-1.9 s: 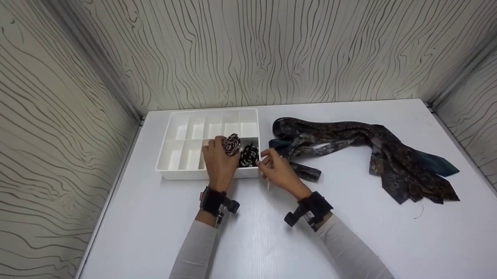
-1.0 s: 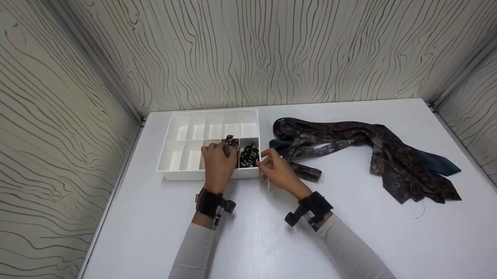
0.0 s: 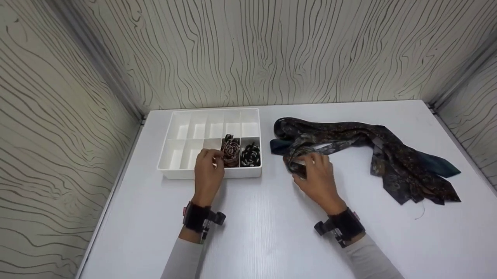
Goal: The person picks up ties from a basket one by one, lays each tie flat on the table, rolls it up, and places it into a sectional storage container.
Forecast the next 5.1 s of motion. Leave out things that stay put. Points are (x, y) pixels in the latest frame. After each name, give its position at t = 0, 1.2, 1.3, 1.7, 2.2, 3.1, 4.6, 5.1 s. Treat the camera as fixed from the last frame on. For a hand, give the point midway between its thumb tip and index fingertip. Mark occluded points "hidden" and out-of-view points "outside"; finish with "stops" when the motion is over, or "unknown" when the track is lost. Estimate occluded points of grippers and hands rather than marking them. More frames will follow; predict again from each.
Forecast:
gray and brown floral tie: (334, 147) (327, 158) (327, 159) (331, 160) (312, 162) (278, 170) (277, 200) (276, 202)
left hand: (227, 164) (286, 191) (287, 191) (278, 183) (249, 168) (186, 161) (161, 186) (160, 194)
right hand: (302, 174) (295, 190) (298, 186) (318, 179) (347, 170) (358, 181) (367, 213) (375, 205)

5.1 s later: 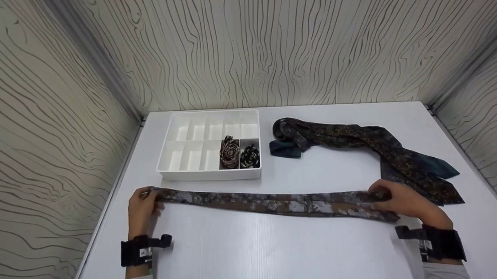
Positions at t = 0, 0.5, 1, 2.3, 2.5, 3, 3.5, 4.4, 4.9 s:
gray and brown floral tie: (276, 204) (276, 205) (276, 205) (276, 205) (276, 205) (278, 206) (284, 206) (288, 205) (288, 206)
left hand: (160, 196) (161, 197) (161, 198) (163, 203) (163, 205) (170, 203) (177, 202) (201, 201) (210, 199)
right hand: (374, 207) (383, 216) (383, 222) (383, 208) (378, 204) (314, 206) (300, 211) stops

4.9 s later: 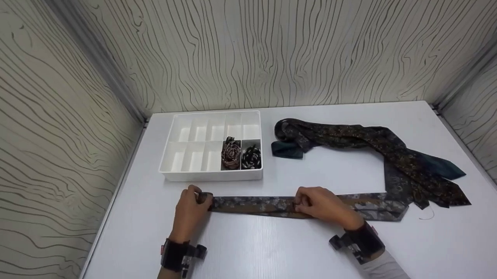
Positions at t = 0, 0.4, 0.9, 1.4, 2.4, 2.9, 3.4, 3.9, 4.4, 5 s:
gray and brown floral tie: (290, 207) (290, 207) (291, 207) (310, 208) (313, 208) (313, 209) (314, 208) (314, 210) (279, 218) (274, 219)
left hand: (212, 200) (232, 203) (239, 213) (237, 214) (261, 222) (264, 222) (276, 222) (278, 224) (277, 225) (280, 228)
right hand: (302, 213) (302, 212) (302, 212) (252, 217) (264, 223) (268, 220) (275, 218) (279, 220) (279, 225) (279, 227)

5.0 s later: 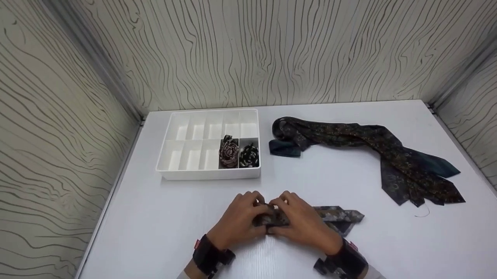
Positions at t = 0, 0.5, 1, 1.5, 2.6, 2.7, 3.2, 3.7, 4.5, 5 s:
gray and brown floral tie: (272, 217) (272, 220) (274, 219) (273, 219) (278, 220) (279, 219) (280, 218) (282, 220) (281, 220) (283, 215)
left hand: (278, 226) (277, 227) (280, 227) (278, 229) (281, 228) (284, 227) (283, 224) (286, 226) (290, 226) (284, 211)
right hand: (277, 225) (280, 223) (281, 223) (287, 219) (288, 226) (289, 226) (287, 225) (287, 227) (288, 227) (293, 221)

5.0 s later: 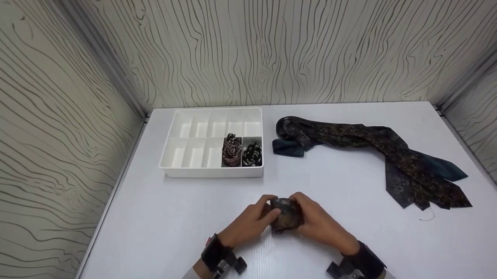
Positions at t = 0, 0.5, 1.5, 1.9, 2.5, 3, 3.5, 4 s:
gray and brown floral tie: (285, 215) (272, 205) (270, 198) (250, 179) (214, 149) (207, 141) (214, 144) (214, 144)
left hand: (286, 211) (282, 205) (280, 203) (259, 184) (224, 155) (215, 149) (220, 153) (220, 153)
right hand: (295, 221) (286, 215) (283, 201) (278, 177) (267, 161) stops

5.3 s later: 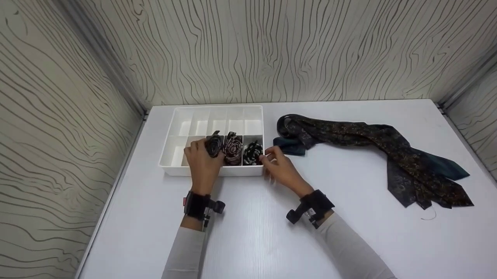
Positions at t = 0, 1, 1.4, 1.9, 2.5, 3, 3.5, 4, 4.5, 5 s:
dark brown speckled tie: (389, 143) (389, 143) (389, 143) (389, 143) (388, 143) (370, 136) (345, 142) (311, 168) (296, 198) (288, 200)
left hand: (221, 153) (223, 154) (222, 157) (218, 166) (218, 166) (219, 168) (234, 171) (271, 180) (296, 204) (271, 207)
right hand: (267, 162) (267, 162) (283, 161) (344, 145) (364, 142) (370, 140) (350, 149) (314, 177) (296, 203) (307, 207)

